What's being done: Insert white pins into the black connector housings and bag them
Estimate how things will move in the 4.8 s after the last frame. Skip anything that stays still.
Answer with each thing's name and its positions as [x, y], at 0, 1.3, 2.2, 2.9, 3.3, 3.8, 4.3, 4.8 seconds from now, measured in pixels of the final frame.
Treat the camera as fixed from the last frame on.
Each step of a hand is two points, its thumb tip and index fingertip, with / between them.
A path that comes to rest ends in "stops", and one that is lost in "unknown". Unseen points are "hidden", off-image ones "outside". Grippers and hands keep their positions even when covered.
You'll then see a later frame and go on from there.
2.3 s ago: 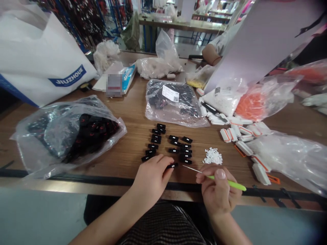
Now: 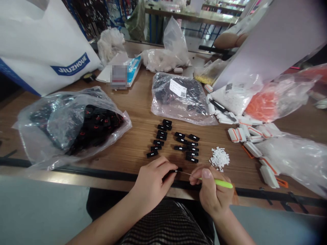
green-handled needle tool: [217, 182] [225, 188] [223, 178] [215, 181] [212, 180] [216, 185] stops
black connector housing: [177, 170] [153, 160] stops
black connector housing: [179, 148] [179, 148] [179, 169] stops
left hand: [197, 172]/[202, 170] [172, 164]/[177, 158] [200, 172]/[205, 170] [199, 173]/[205, 171] [199, 173]/[205, 171] [199, 173]/[205, 170] [199, 174]/[205, 171] [199, 173]/[205, 174]
right hand: [227, 170]/[217, 180] [243, 176]/[226, 182] [240, 170]/[226, 180] [228, 170]/[220, 181] [222, 169]/[217, 178] [227, 172]/[220, 183] stops

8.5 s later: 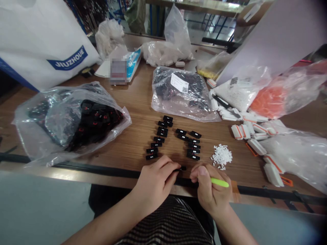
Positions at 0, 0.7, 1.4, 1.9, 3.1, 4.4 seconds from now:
green-handled needle tool: [214, 180] [231, 189] [234, 191] [235, 193] [221, 184] [220, 186]
black connector housing: [181, 168] [151, 163] hidden hidden [148, 162] [148, 162]
black connector housing: [182, 137] [182, 137] [184, 137] [179, 144] [180, 173] [180, 173]
left hand: [199, 171]/[206, 168] [169, 169]/[173, 163] [205, 135]/[206, 136] [201, 145]/[203, 146] [204, 175]/[206, 174] [203, 176]/[206, 174]
right hand: [224, 168]/[217, 178] [249, 175]/[230, 184] [251, 178]/[232, 185] [255, 180]/[234, 185] [234, 171]/[225, 185] [231, 173]/[223, 185]

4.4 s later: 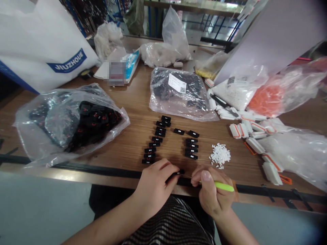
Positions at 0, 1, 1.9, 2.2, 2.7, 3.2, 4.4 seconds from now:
green-handled needle tool: [217, 184] [233, 189] [230, 183] [221, 179] [216, 177] [215, 176] [218, 180]
black connector housing: [179, 173] [172, 173] hidden hidden hidden hidden hidden
black connector housing: [179, 131] [179, 131] [180, 160] stops
left hand: [201, 175]/[204, 173] [196, 170]/[197, 164] [201, 159]/[206, 161] [202, 162]/[209, 159] [202, 162]/[209, 159] [201, 163]/[208, 159] [202, 162]/[206, 160]
right hand: [228, 171]/[220, 184] [252, 175]/[232, 184] [249, 171]/[230, 177] [236, 166]/[223, 171] [229, 164]/[220, 171] [228, 163]/[219, 170] [231, 166]/[221, 172]

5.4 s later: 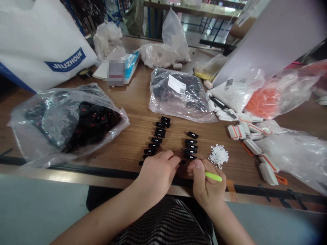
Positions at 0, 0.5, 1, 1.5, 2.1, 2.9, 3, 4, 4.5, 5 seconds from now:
green-handled needle tool: [208, 174] [238, 189] [242, 192] [254, 202] [217, 177] [213, 178] [211, 179] [209, 181] [244, 188] [253, 195]
black connector housing: [182, 162] [177, 160] [155, 147] [152, 144] stops
black connector housing: [191, 157] [191, 157] [191, 157] [189, 157] [178, 168] [178, 168] [178, 169] [179, 169] [161, 157] [157, 155]
black connector housing: [154, 146] [152, 141] [150, 136] [145, 134] stops
left hand: [201, 164]/[203, 164] [204, 170]/[206, 159] [187, 153]/[191, 153] [212, 162]/[217, 159] [200, 170]/[204, 168] [200, 170]/[203, 169] [200, 170]/[204, 169] [199, 169]/[204, 168] [183, 158]/[186, 155] [212, 162]/[216, 161]
right hand: [221, 162]/[215, 172] [256, 174]/[237, 179] [261, 176]/[241, 181] [275, 186]/[253, 190] [231, 165]/[220, 176] [225, 166]/[218, 176] [221, 167]/[216, 178] [220, 169]/[215, 180] [264, 174]/[245, 183] [274, 179]/[253, 186]

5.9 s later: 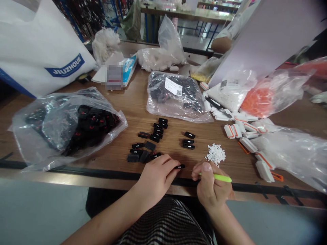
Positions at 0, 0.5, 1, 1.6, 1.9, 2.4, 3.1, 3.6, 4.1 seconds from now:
green-handled needle tool: [216, 176] [214, 176] [216, 179] [210, 177] [222, 182] [241, 194] [238, 194] [215, 175] [213, 175]
black connector housing: [180, 166] [180, 166] [181, 167] [181, 166] [175, 162] [166, 157] [153, 150] stops
black connector housing: [189, 146] [189, 146] [189, 146] [189, 146] [189, 146] [189, 146] [179, 163] stops
left hand: [202, 168]/[205, 166] [202, 168]/[206, 165] [201, 168]/[206, 166] [201, 167]/[205, 165] [194, 164]/[197, 162] [203, 148]/[207, 145] [204, 163]/[209, 162] [200, 167]/[203, 166] [199, 167]/[203, 166]
right hand: [230, 164]/[220, 175] [226, 163]/[219, 173] [229, 166]/[219, 176] [221, 164]/[216, 174] [236, 167]/[223, 178] [260, 179]/[239, 185] [255, 177]/[235, 184] [229, 162]/[219, 173] [225, 163]/[217, 172]

